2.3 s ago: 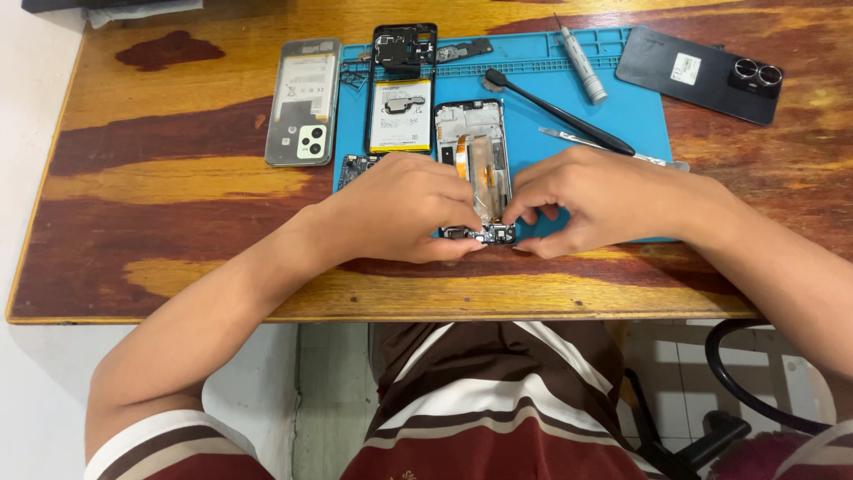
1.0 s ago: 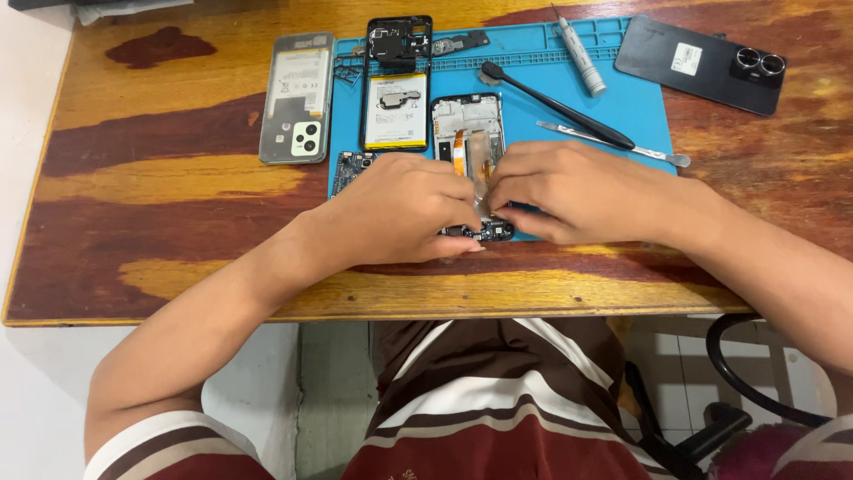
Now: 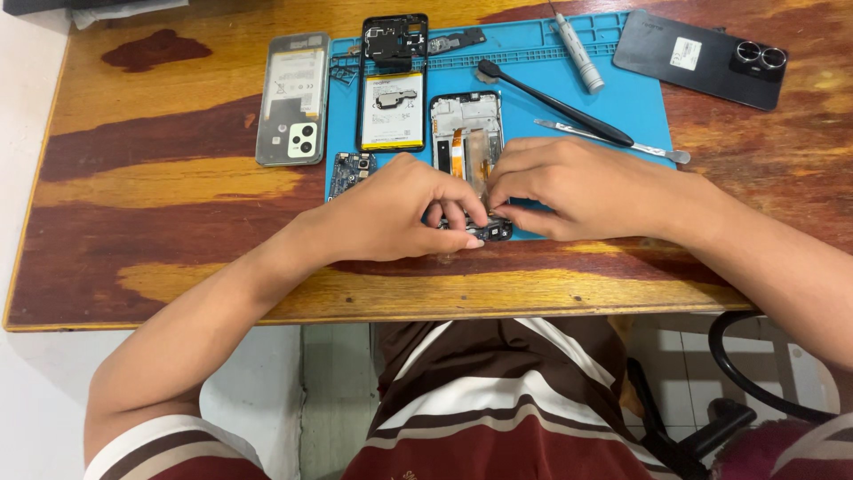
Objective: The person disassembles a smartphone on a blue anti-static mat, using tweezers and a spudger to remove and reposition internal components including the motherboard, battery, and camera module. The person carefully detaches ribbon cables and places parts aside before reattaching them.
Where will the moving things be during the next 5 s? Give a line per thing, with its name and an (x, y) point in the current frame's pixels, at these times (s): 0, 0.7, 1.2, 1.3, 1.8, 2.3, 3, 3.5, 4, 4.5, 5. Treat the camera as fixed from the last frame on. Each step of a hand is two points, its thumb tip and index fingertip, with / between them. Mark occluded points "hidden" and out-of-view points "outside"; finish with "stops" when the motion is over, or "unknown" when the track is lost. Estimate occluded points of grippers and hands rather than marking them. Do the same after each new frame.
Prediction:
left hand: (470, 246)/(476, 223) (472, 249)/(486, 228) (464, 246)/(474, 230) (464, 245)/(476, 228) (468, 249)/(473, 235) (466, 238)/(481, 223) (475, 250)/(494, 229) (477, 249)/(494, 236) (469, 250)/(488, 229) stops

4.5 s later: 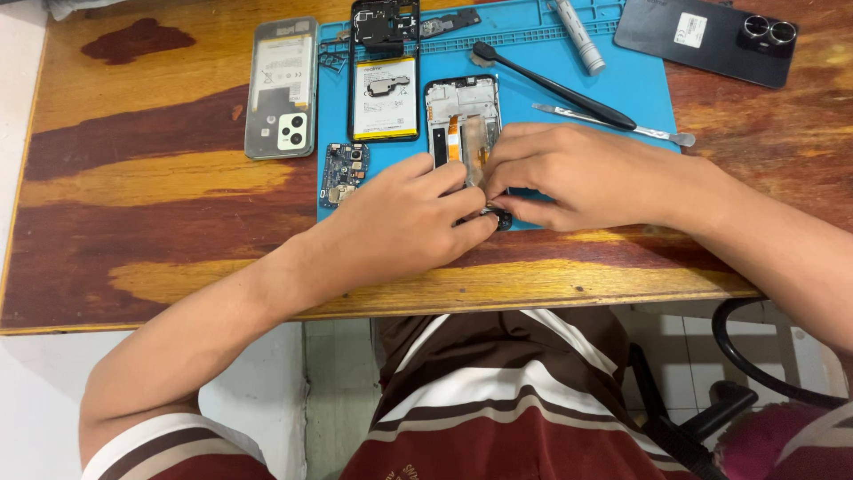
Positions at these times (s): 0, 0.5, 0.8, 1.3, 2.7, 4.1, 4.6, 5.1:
left hand: (463, 233)/(483, 219) (459, 237)/(486, 217) (464, 238)/(488, 220) (468, 243)/(488, 224) (477, 238)/(496, 213) (475, 251)/(481, 223) (463, 254)/(462, 227) (466, 247)/(456, 227)
right hand: (506, 212)/(497, 198) (507, 214)/(497, 199) (508, 211)/(496, 200) (506, 211)/(497, 199) (507, 209)/(497, 195) (523, 229)/(499, 207) (536, 233)/(516, 220) (534, 253)/(529, 235)

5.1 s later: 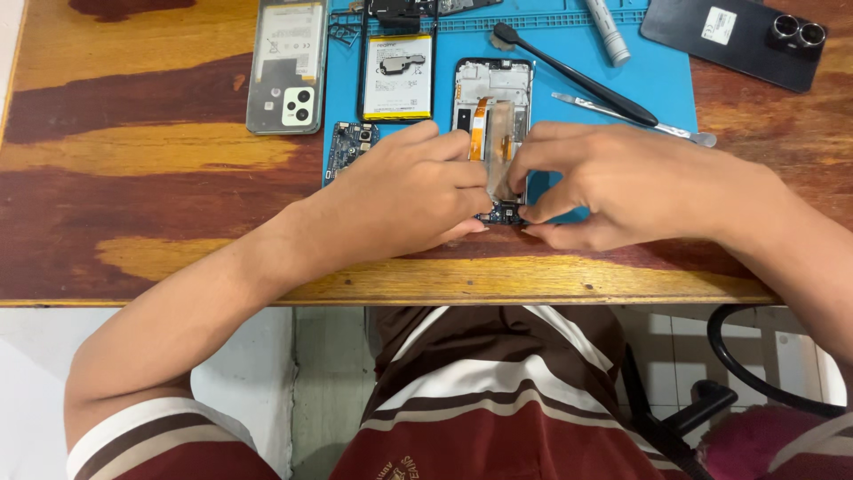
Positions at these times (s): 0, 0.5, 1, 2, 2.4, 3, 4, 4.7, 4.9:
small dark charging-port circuit board: (497, 215) (505, 212) (506, 215) (509, 210) (506, 215) (506, 211) (489, 213) (475, 213) (474, 214)
left hand: (475, 236)/(466, 215) (475, 235)/(485, 218) (478, 240)/(486, 220) (490, 231)/(488, 221) (483, 235)/(477, 219) (491, 233)/(477, 218) (466, 237)/(464, 209) stops
right hand: (546, 245)/(540, 227) (543, 235)/(548, 223) (556, 240)/(538, 225) (547, 238)/(542, 220) (562, 235)/(537, 223) (543, 227)/(515, 207) (531, 238)/(517, 210) (519, 240)/(496, 222) (515, 241)/(500, 221)

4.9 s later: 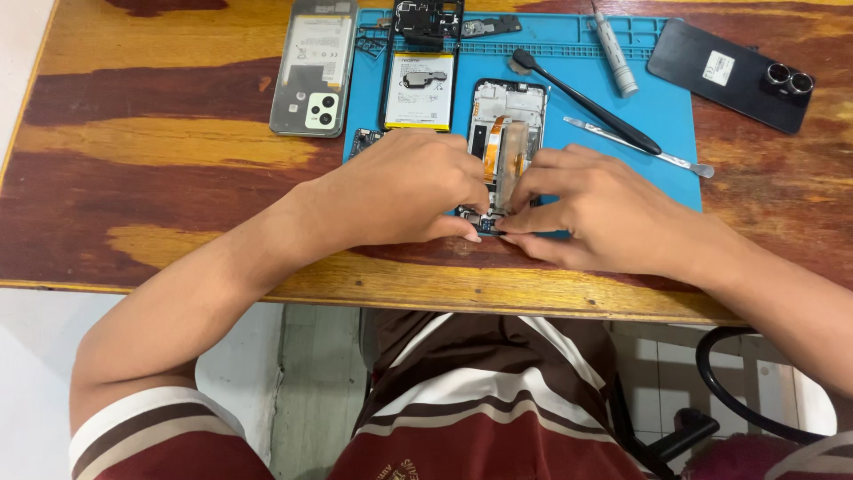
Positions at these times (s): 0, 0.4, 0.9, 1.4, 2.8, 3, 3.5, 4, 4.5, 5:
small dark charging-port circuit board: (484, 224) (485, 225) (480, 224) (490, 225) (512, 228) (512, 228) (516, 229) (498, 231) (495, 229) (502, 224)
left hand: (468, 246)/(474, 217) (466, 244)/(475, 215) (464, 245)/(468, 215) (471, 245)/(473, 227) (478, 235)/(472, 230) (476, 228)/(470, 229) (472, 244)/(482, 234) (473, 250)/(480, 220) (478, 244)/(478, 220) (483, 219)/(481, 213)
right hand: (521, 252)/(508, 233) (511, 250)/(509, 224) (503, 246)/(512, 233) (506, 237)/(500, 224) (559, 260)/(537, 239) (564, 261)/(532, 238) (537, 265)/(545, 241) (533, 262)/(524, 228) (523, 253)/(527, 229) (534, 237)/(522, 221)

